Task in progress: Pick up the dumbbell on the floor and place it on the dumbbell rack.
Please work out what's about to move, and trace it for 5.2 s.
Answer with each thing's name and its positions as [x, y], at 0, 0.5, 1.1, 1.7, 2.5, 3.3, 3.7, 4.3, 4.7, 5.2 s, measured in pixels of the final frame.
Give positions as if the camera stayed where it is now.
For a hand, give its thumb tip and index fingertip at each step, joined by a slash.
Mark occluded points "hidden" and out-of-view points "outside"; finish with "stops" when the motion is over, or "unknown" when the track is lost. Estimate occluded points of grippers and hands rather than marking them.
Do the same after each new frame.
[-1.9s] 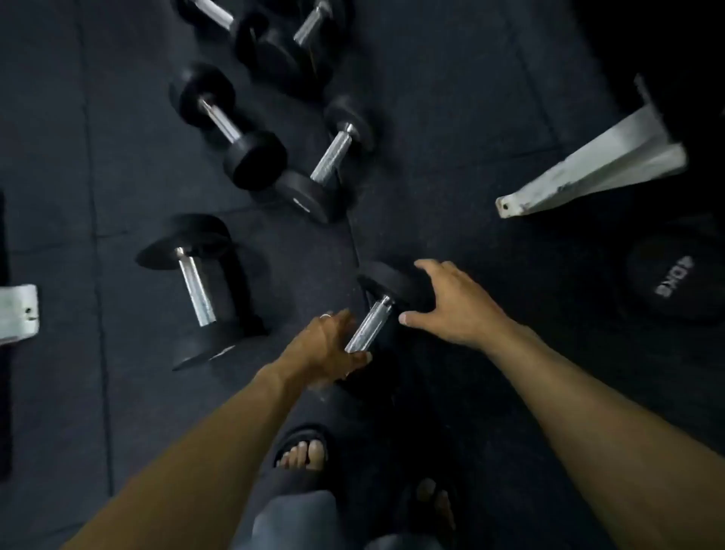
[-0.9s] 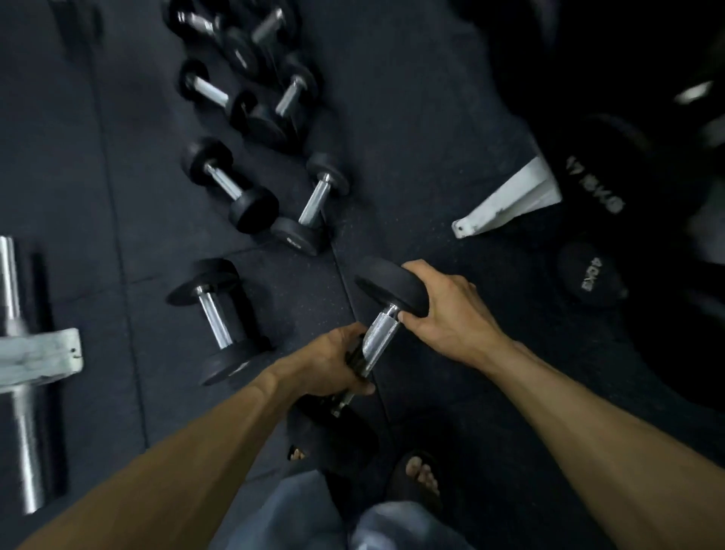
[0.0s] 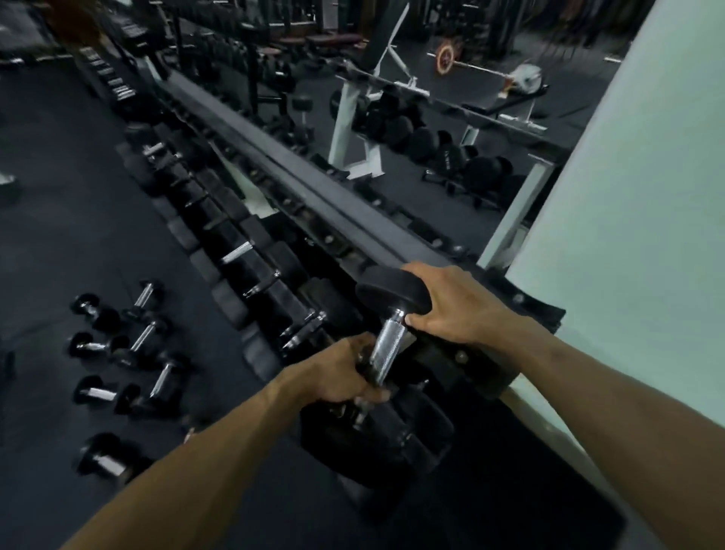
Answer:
black dumbbell with chrome handle: [384, 354] [493, 302] [496, 305] [495, 312] stops
left hand: [377, 395]/[379, 361] [501, 327]/[484, 296] [504, 326]/[493, 300] [362, 316]/[346, 293] outside outside outside outside outside/[11, 508] [29, 416]/[48, 345]
right hand: [404, 319]/[394, 278] [516, 270]/[504, 239] [524, 276]/[517, 245] [382, 259]/[367, 215] outside outside outside outside/[75, 542] outside [22, 333]/[27, 292]

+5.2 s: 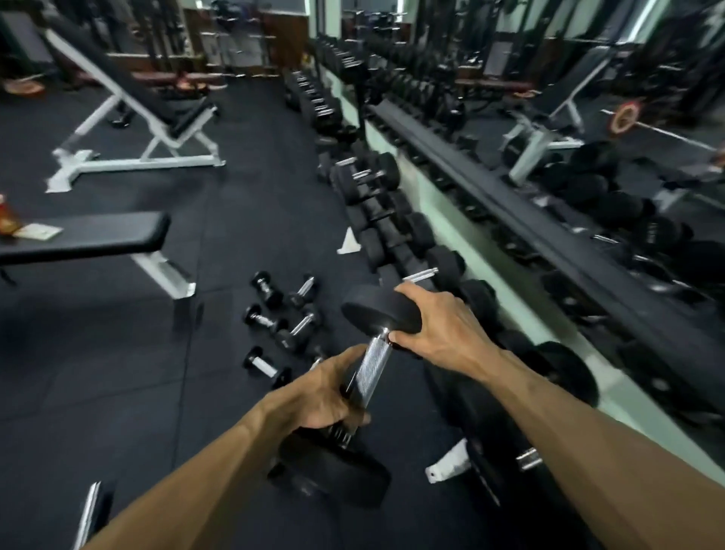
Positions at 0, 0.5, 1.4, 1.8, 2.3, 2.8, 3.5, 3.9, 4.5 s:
black dumbbell with chrome handle: [366, 376] [669, 344] [711, 346] [717, 343] [724, 336] stops
left hand: [368, 418]/[379, 349] [679, 378]/[687, 318] [724, 362]/[718, 328] [723, 332]/[702, 306] [505, 318]/[489, 299] [317, 401]/[307, 386] [322, 448]/[318, 438] [322, 473]/[321, 440] [317, 465]/[326, 429]
right hand: [386, 337]/[390, 298] [710, 302]/[713, 270] outside outside [524, 272]/[513, 246] [336, 347]/[331, 324] [332, 413]/[332, 397] [328, 438]/[329, 420] [333, 426]/[327, 412]

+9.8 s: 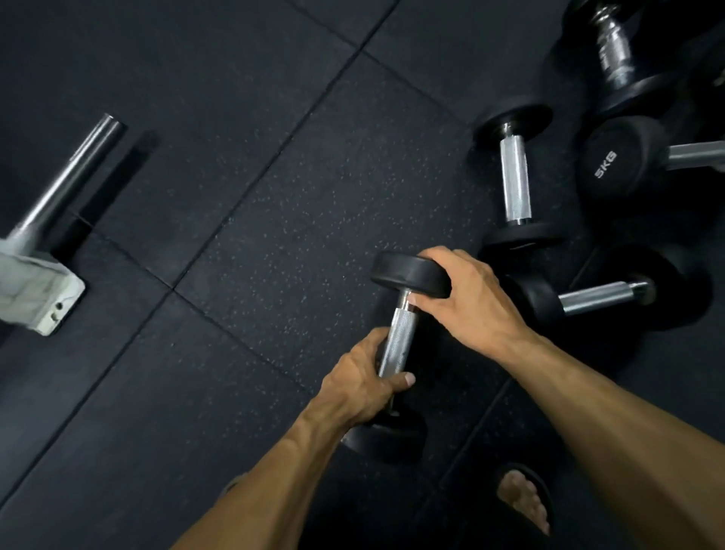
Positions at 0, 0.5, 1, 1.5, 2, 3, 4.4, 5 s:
black dumbbell with chrome handle: [397, 346] outside hidden hidden hidden hidden hidden hidden
left hand: [413, 377]/[397, 328] outside/[705, 274] unknown

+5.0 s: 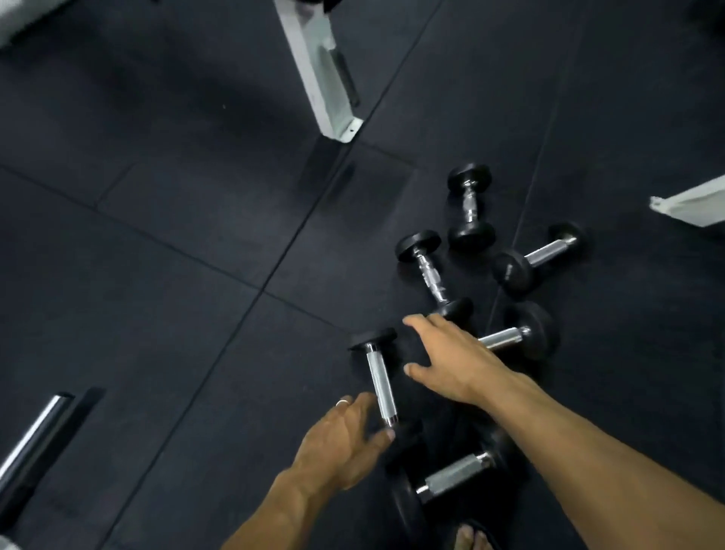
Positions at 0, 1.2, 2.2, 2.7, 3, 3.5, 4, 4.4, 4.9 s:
small black dumbbell with chrome handle: [382, 386] [421, 388] hidden hidden hidden hidden hidden hidden hidden
left hand: [393, 422]/[377, 389] [432, 449]/[422, 342] unknown
right hand: [404, 363]/[405, 316] [430, 323]/[428, 305] unknown

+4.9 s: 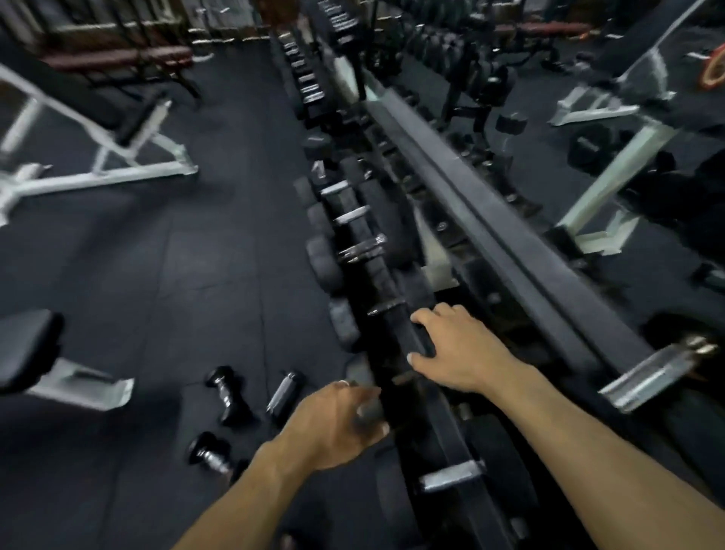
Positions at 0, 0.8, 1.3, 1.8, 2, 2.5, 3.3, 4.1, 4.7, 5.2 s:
black dumbbell with chrome handle: outside outside outside outside outside outside [340, 350] [545, 256] [555, 255] [544, 249]
left hand: [386, 423]/[383, 399] outside outside outside outside outside/[192, 537] [334, 401]/[350, 334] [531, 291]/[537, 252] [545, 277]/[561, 247] [514, 247]/[506, 232]
right hand: [404, 353]/[411, 313] outside/[280, 533] outside/[289, 527] outside/[282, 537] outside/[271, 540] [207, 533]/[193, 490] [369, 323]/[353, 279] [573, 236]/[570, 215] [591, 238]/[586, 215] [549, 207]/[557, 186]

